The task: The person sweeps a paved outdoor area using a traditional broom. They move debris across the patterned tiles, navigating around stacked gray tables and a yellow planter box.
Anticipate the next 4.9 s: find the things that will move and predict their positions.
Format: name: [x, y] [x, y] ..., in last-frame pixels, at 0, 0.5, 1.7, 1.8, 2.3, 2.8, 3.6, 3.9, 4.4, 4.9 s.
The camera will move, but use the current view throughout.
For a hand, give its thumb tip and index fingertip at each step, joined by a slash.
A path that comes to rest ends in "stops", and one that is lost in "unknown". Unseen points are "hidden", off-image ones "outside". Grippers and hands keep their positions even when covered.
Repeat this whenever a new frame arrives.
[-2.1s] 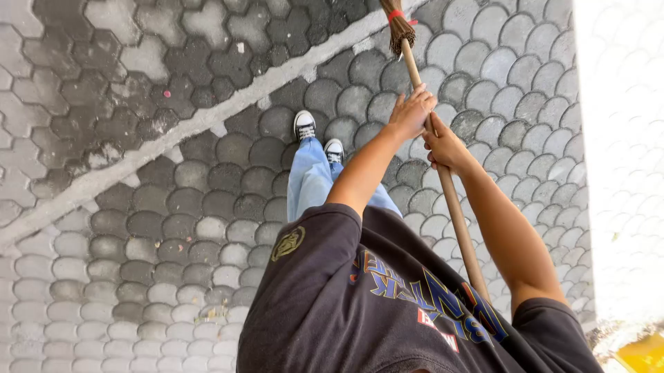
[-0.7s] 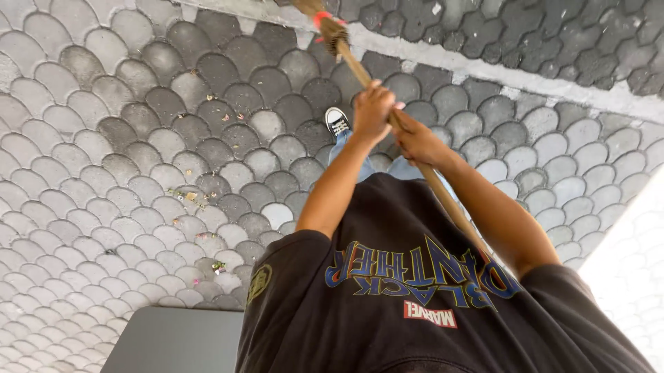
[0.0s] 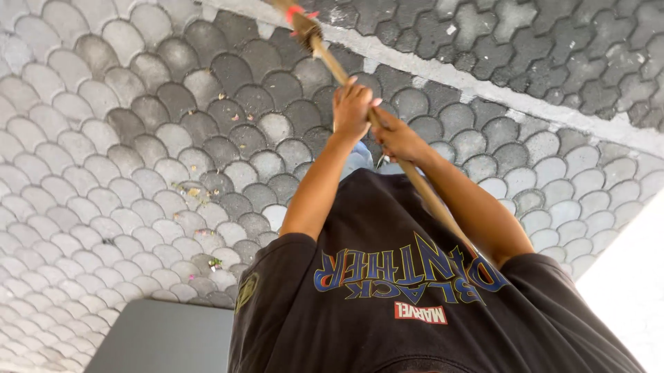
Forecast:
wooden-handled stick broom: [344, 81] [451, 52] outside outside [282, 3] outside outside outside outside outside
left hand: [381, 98]/[369, 99] [456, 92]/[465, 80] [416, 31]/[411, 26] outside/[442, 5] [310, 34]/[310, 26] outside outside outside outside outside
right hand: [375, 127]/[374, 104] [468, 95]/[463, 78] [436, 32]/[428, 16] [459, 13]/outside [314, 39]/[312, 20] outside outside outside outside outside

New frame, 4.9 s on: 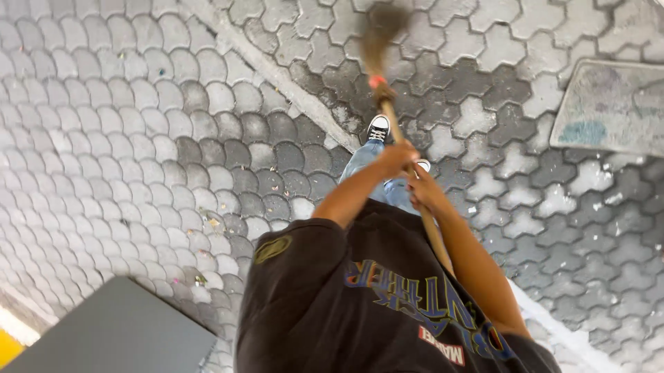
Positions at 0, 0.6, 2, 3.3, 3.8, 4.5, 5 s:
wooden-handled stick broom: [399, 140] [465, 133] [475, 63] [464, 45] outside outside outside
left hand: [407, 171]/[411, 162] [458, 168]/[466, 165] [484, 99]/[480, 95] [485, 70]/[478, 70] [465, 6]/[451, 8] [436, 3]/[427, 6] [424, 15]/[421, 16]
right hand: [410, 177]/[412, 161] [460, 175]/[472, 164] [491, 114]/[491, 99] [478, 85]/[477, 77] [447, 17]/outside [422, 5]/outside [419, 9]/[416, 11]

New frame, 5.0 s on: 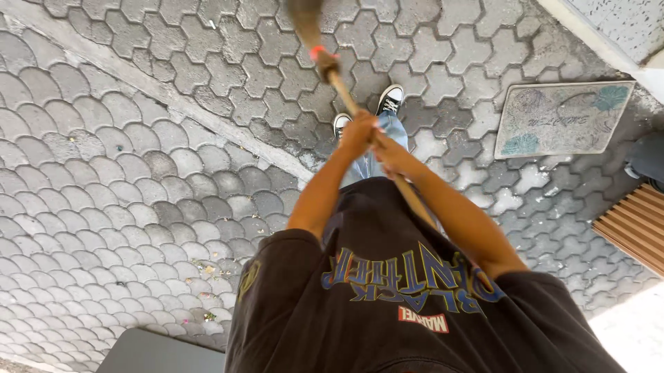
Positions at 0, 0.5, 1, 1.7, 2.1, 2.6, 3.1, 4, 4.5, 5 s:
wooden-handled stick broom: [354, 110] [453, 86] [371, 59] [326, 20] [389, 22] [359, 7] [278, 6] outside outside outside
left hand: [377, 129]/[375, 130] [461, 112]/[467, 113] [387, 88]/[393, 80] [353, 53]/[350, 50] [415, 55]/[413, 52] [391, 39]/[388, 36] [307, 34]/[308, 30] outside outside outside
right hand: [374, 143]/[370, 132] [466, 131]/[471, 113] [405, 101]/[401, 79] [355, 62]/[353, 44] [402, 68]/[408, 47] [385, 57]/[389, 34] [302, 40]/[305, 25] [284, 2]/outside outside outside

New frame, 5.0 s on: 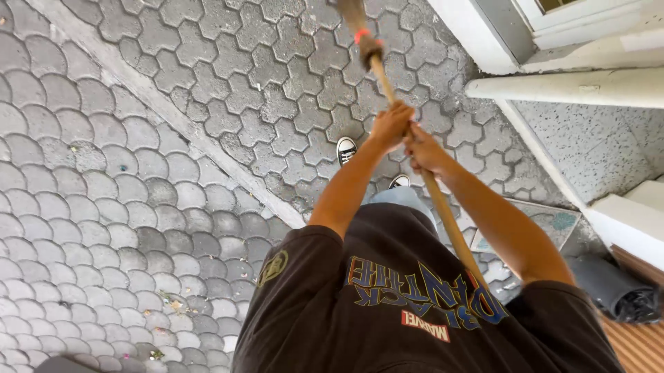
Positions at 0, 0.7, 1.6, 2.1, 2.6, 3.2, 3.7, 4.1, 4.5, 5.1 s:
wooden-handled stick broom: [392, 100] [395, 82] [391, 246] [426, 209] [381, 128] [392, 88] [420, 145] [359, 23] [381, 182] [336, 127]
left hand: [409, 123]/[410, 121] [420, 102]/[419, 95] [399, 209]/[405, 216] [431, 175]/[432, 182] [394, 83]/[397, 94] [413, 39]/[414, 52] [428, 93]/[434, 104] outside [386, 148]/[376, 157] [358, 84]/[355, 87]
right hand: [406, 135]/[411, 119] [425, 114]/[427, 97] [421, 217]/[404, 214] [456, 177]/[431, 178] [419, 93]/[395, 95] [437, 46]/[414, 46] [456, 94]/[433, 99] outside [409, 142]/[391, 149] [367, 114]/[357, 114]

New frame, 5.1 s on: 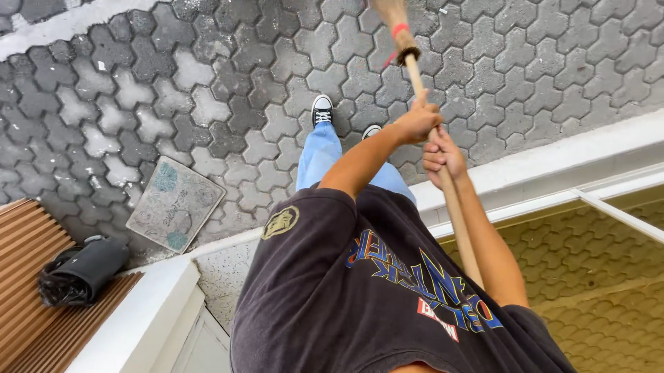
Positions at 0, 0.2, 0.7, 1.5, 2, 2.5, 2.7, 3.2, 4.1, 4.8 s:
wooden-handled stick broom: [420, 94] [408, 70] [256, 61] [305, 48] outside outside outside outside outside outside
left hand: [432, 129]/[433, 126] [430, 107]/[425, 102] [287, 68]/[258, 52] [324, 56]/[300, 44] [451, 35]/[453, 16] [286, 19]/[284, 8] [350, 25]/[340, 2] outside outside outside
right hand: [435, 134]/[437, 124] [423, 116]/[427, 99] [288, 97]/[287, 74] [333, 81]/[333, 62] [455, 32]/[457, 18] [283, 17]/[283, 12] [349, 16]/[354, 9] outside outside outside

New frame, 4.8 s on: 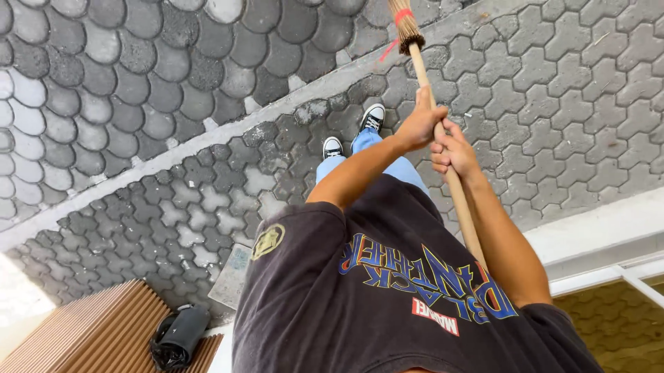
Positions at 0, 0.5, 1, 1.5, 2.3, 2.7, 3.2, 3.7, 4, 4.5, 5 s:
wooden-handled stick broom: [425, 90] [273, 106] [362, 53] [203, 64] [280, 8] [330, 9] outside outside outside outside outside
left hand: [443, 111]/[434, 88] [307, 121]/[294, 108] [378, 76]/[374, 58] [222, 63]/[195, 58] [299, 20]/[274, 5] [353, 44]/[357, 31] outside outside outside outside outside
right hand: [439, 136]/[441, 120] [306, 136]/[303, 122] [369, 99]/[375, 85] [231, 94]/[232, 79] [307, 59]/[311, 42] [350, 39]/[355, 29] outside [328, 1]/outside outside outside outside

